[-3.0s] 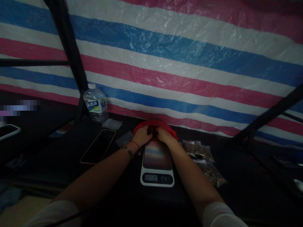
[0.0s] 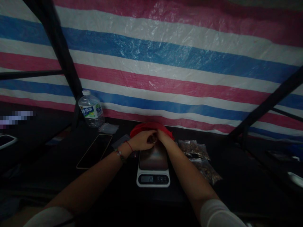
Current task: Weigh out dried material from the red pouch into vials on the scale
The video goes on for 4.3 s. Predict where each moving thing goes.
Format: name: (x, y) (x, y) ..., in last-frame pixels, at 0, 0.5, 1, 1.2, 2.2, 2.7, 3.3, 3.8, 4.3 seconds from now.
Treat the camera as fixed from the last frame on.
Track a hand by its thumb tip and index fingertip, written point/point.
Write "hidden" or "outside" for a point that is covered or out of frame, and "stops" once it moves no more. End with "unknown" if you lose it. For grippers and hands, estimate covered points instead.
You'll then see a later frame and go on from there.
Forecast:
small clear vial: (152, 139) (153, 152) (153, 152) (153, 152) (153, 152) (153, 152) (154, 147) (153, 135) (151, 133)
small clear zip bag with dried material: hidden (127, 153) (134, 147) (142, 133) (142, 132) (142, 133) (144, 136) (145, 137) (142, 135)
left hand: (153, 144)/(158, 134) (140, 149)/(144, 142) (138, 152)/(143, 139) (146, 139)/(147, 126) (146, 136)/(145, 123) (147, 138)/(148, 126) (149, 141)/(150, 130) (152, 142)/(151, 128) (148, 137)/(147, 125)

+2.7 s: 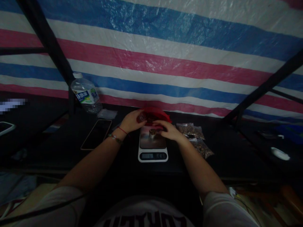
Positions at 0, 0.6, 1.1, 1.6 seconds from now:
small clear vial: (152, 134) (153, 130) (151, 118) (150, 116)
left hand: (146, 122)/(146, 110) (148, 124)/(149, 114) (151, 125)/(150, 112) (147, 120)/(145, 109)
right hand: (159, 133)/(152, 123) (154, 134)/(151, 126) (152, 123)/(150, 116) (154, 122)/(150, 111)

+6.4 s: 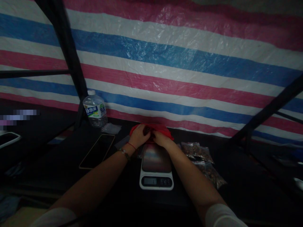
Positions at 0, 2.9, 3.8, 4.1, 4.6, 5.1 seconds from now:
small clear vial: (147, 131) (157, 148) (158, 154) stops
small clear zip bag with dried material: hidden hidden (138, 148) (143, 140) (151, 140) (146, 137)
left hand: (149, 132)/(149, 128) (158, 154)/(162, 148) (142, 157)/(144, 147) (149, 148)/(150, 137) (156, 146)/(157, 130) (151, 141)/(149, 135)
right hand: (151, 139)/(147, 136) (157, 131)/(150, 129) (150, 136)/(146, 138) (147, 140)/(145, 145) (154, 142)/(152, 142) (159, 131)/(153, 132)

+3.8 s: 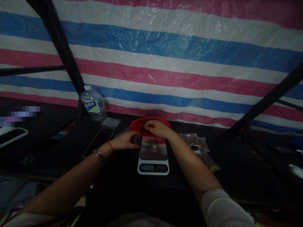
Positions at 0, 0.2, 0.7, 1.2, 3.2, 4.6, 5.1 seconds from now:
small clear zip bag with dried material: (136, 139) (141, 132) (148, 131) (143, 129) (140, 128) stops
left hand: (140, 147)/(142, 138) (146, 139)/(147, 129) (153, 137)/(154, 122) (149, 133)/(146, 127) (146, 130)/(144, 127) stops
right hand: (147, 128)/(143, 130) (144, 131)/(142, 136) (151, 133)/(149, 133) (155, 123)/(149, 124) unknown

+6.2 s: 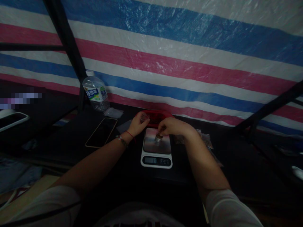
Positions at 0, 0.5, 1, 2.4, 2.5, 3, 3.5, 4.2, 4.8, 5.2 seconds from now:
small clear vial: (158, 139) (158, 139) (158, 139) (158, 130) (158, 122) (154, 118) (155, 117) (156, 138) stops
small clear zip bag with dried material: (143, 118) (142, 118) (142, 117) (144, 119) (145, 121) (147, 122) (145, 120) (146, 120) (151, 120) (151, 122)
left hand: (149, 120)/(147, 117) (148, 119)/(146, 116) (147, 118)/(146, 116) (151, 122)/(148, 118) (153, 126)/(150, 120) (154, 127)/(151, 119) (151, 123)/(149, 115) (151, 123)/(149, 112) (153, 123)/(153, 120) (149, 117)/(149, 117)
right hand: (161, 135)/(158, 134) (157, 122)/(151, 122) (148, 122)/(148, 122) (163, 133)/(157, 127) (161, 127)/(157, 120) (153, 123)/(151, 117) (158, 122)/(152, 109) (149, 121)/(145, 119) (155, 115)/(153, 111) (153, 117)/(153, 118)

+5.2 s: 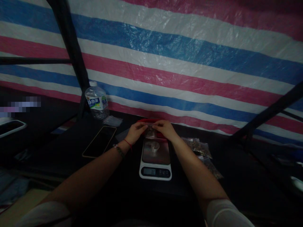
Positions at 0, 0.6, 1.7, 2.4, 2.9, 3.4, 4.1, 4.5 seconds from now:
small clear zip bag with dried material: (151, 131) (150, 130) (151, 131) (197, 143) (193, 144) stops
empty clear zip bag: (122, 136) (122, 136) (122, 136) (122, 136) (122, 136) (131, 137) (153, 117) (148, 118)
left hand: (148, 126)/(149, 126) (146, 125)/(146, 126) (148, 126)/(149, 125) (143, 123)/(146, 124) (134, 130)/(131, 128) (134, 135)/(132, 132) (147, 120)/(150, 118) (144, 125)/(146, 124)
right hand: (153, 126)/(153, 127) (154, 125)/(154, 126) (151, 125)/(151, 126) (204, 135)/(200, 136) (180, 170)/(180, 157) (186, 162)/(187, 149) (152, 119)/(154, 124) (150, 128)/(149, 132)

